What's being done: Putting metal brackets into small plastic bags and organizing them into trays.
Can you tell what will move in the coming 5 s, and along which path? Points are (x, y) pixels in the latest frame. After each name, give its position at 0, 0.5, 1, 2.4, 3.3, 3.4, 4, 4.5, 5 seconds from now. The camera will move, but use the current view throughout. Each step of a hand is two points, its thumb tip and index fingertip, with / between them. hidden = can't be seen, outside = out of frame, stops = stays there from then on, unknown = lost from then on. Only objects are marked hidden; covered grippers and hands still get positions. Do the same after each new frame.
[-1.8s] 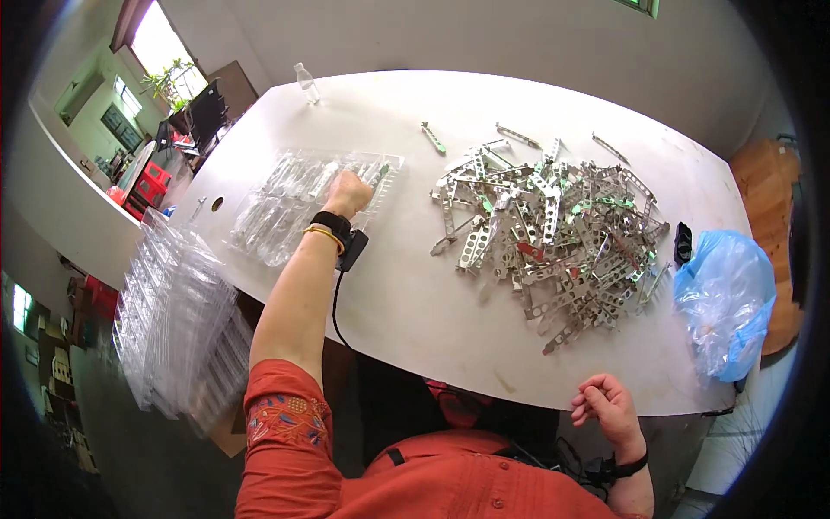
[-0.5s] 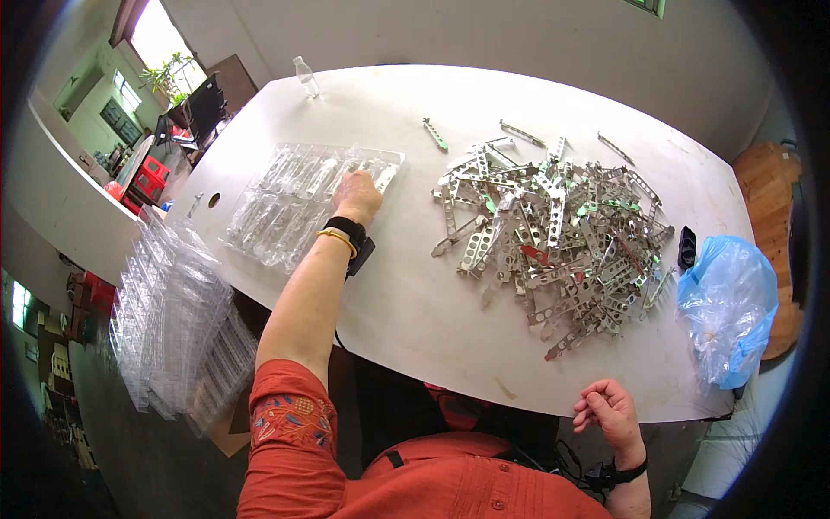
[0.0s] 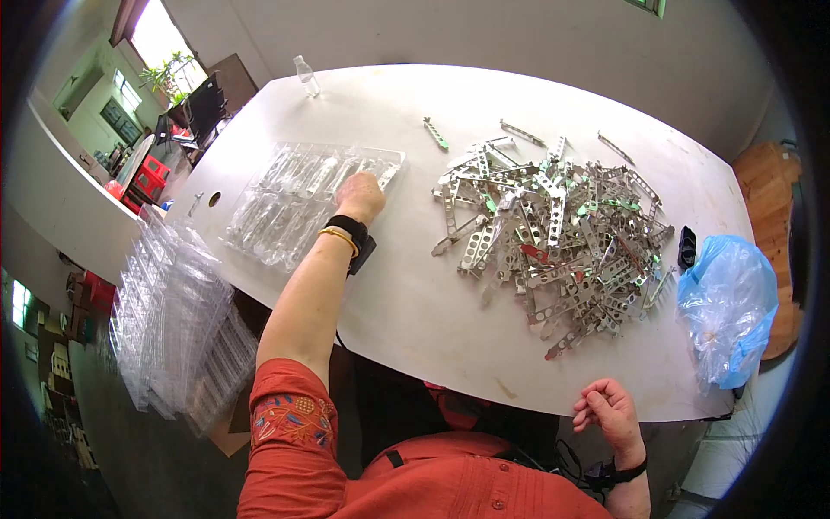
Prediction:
perforated metal bracket: (564, 344) (564, 344) (564, 344) (564, 344) (559, 345) (559, 345) (578, 352) (545, 374) (526, 377)
left hand: (372, 193)/(369, 191) (376, 178)/(367, 173) (467, 368)/(466, 340) (469, 396)/(470, 363) (466, 395)/(470, 364) (466, 395)/(470, 364) (502, 378)/(500, 351) (498, 368)/(505, 363) (485, 362)/(488, 359)
right hand: (592, 392)/(586, 393) (593, 392)/(587, 391) (592, 395)/(585, 393) (583, 367)/(581, 366) (566, 361)/(560, 353) (567, 361)/(560, 353) (591, 369)/(595, 362) (577, 383)/(571, 378) (563, 385)/(555, 388)

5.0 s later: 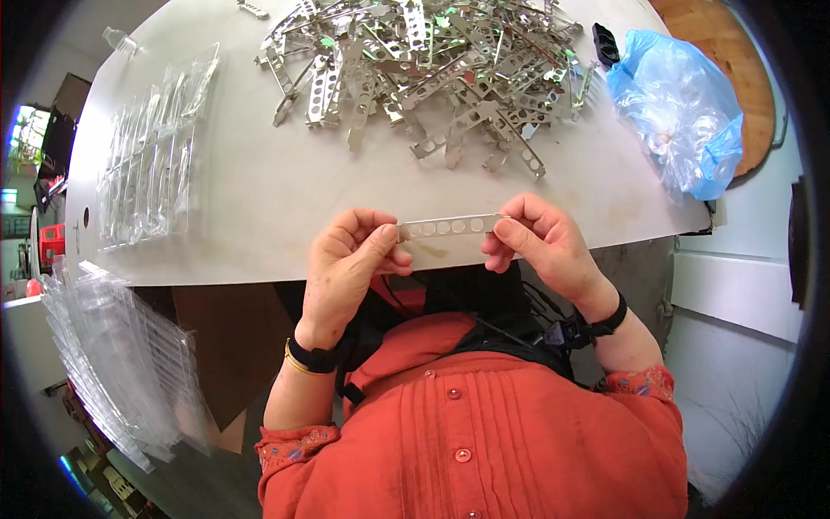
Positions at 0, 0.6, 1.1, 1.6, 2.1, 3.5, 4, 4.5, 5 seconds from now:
left hand: (388, 226)/(393, 221) (387, 231)/(390, 221) (386, 231)/(387, 222) (387, 235)/(395, 215) (390, 238)/(400, 228) (387, 225)/(402, 247) (384, 224)/(399, 251) (392, 236)/(399, 232) (398, 248)/(394, 212)
right hand: (504, 222)/(496, 229) (507, 222)/(498, 230) (507, 223)/(499, 231) (505, 225)/(497, 233) (510, 220)/(500, 237) (521, 216)/(511, 261) (517, 215)/(510, 254) (511, 219)/(492, 217) (508, 228)/(496, 204)

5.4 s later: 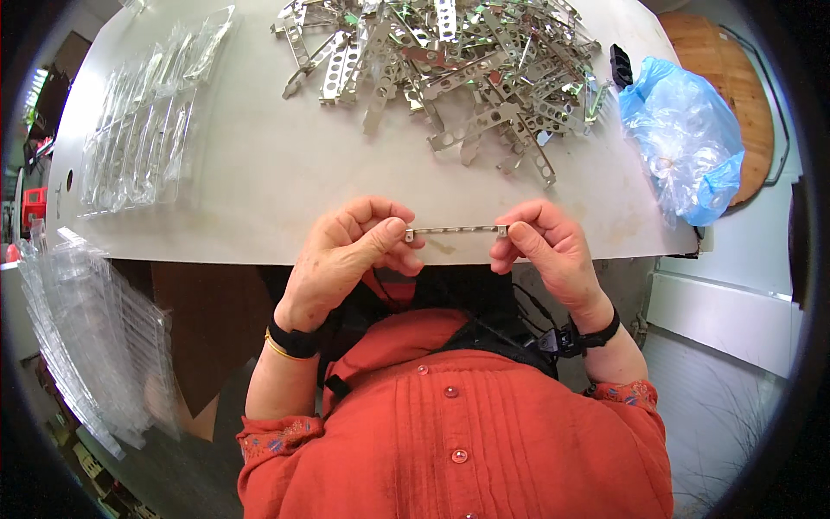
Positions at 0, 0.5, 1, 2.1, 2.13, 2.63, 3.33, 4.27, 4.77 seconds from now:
perforated metal bracket: (459, 230) (437, 242) (430, 239) (415, 209) stops
perforated metal bracket: (472, 127) (472, 127) (472, 127) (472, 127) (472, 127) (472, 127) (477, 126) (484, 240) (477, 240)
left hand: (396, 221)/(406, 217) (384, 230)/(395, 234) (390, 237)/(396, 227) (378, 210)/(382, 203) (378, 211)/(382, 203) (395, 190)/(391, 168) (442, 144)/(432, 135) (442, 277)/(443, 261) (438, 275)/(428, 253)
right hand: (517, 228)/(504, 223) (498, 234)/(492, 245) (490, 231)/(481, 242) (501, 221)/(484, 220) (501, 221)/(484, 220) (497, 222)/(481, 219) (496, 226)/(480, 223) (526, 215)/(502, 199) (527, 217)/(506, 206)

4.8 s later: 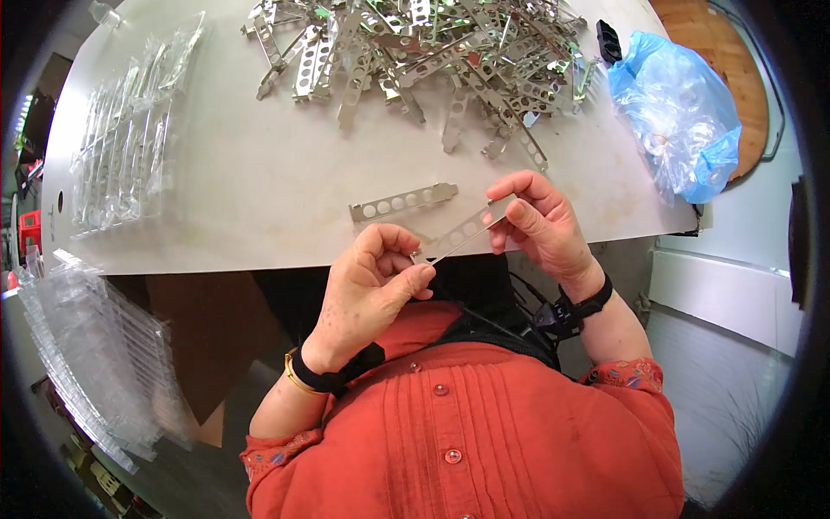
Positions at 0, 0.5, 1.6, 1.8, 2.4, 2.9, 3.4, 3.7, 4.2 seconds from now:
left hand: (426, 269)/(415, 247) (425, 269)/(413, 248) (425, 273)/(413, 244) (425, 272)/(413, 244) (411, 252)/(411, 233) (394, 234)/(416, 241) stops

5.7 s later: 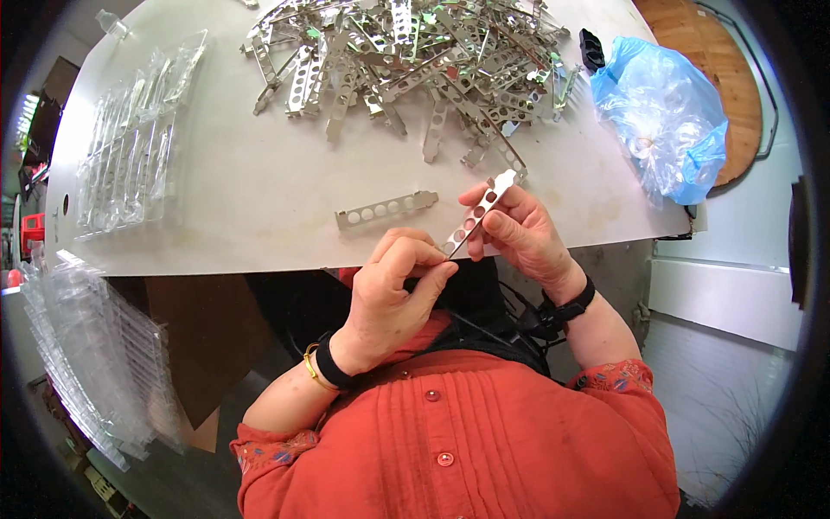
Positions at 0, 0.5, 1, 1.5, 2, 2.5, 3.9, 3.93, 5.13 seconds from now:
perforated metal bracket: (385, 209) (385, 209) (380, 203) (374, 198) (414, 217) (421, 223) stops
perforated metal bracket: (477, 214) (482, 211) (482, 211) (483, 211) (461, 227) (445, 221) stops
left hand: (448, 271)/(439, 261) (392, 225)/(386, 213) (368, 210)/(367, 193) (365, 208)/(363, 194) (407, 215)/(416, 217) (419, 216)/(422, 226) stops

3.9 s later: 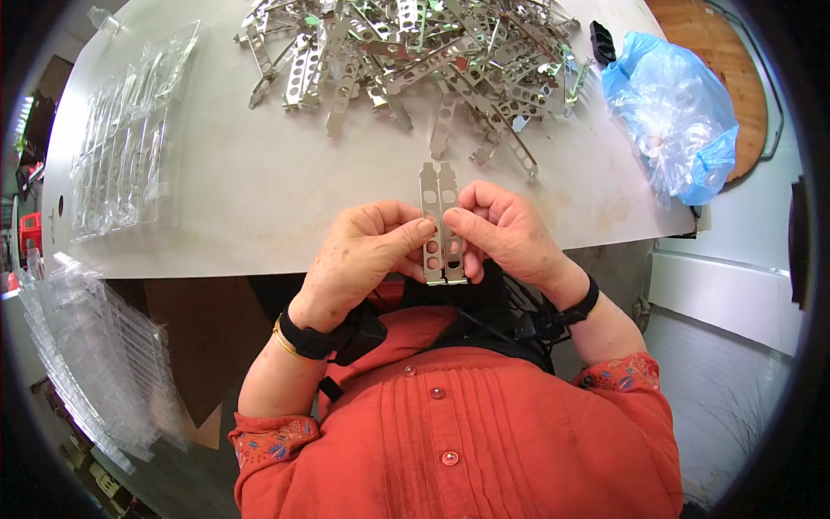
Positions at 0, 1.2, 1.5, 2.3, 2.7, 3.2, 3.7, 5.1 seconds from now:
left hand: (432, 220)/(435, 228) (428, 220)/(434, 229) (428, 219)/(434, 227) (427, 222)/(433, 227) (425, 221)/(432, 230) (424, 223)/(431, 232) (422, 223)/(429, 232) (414, 213)/(424, 221)

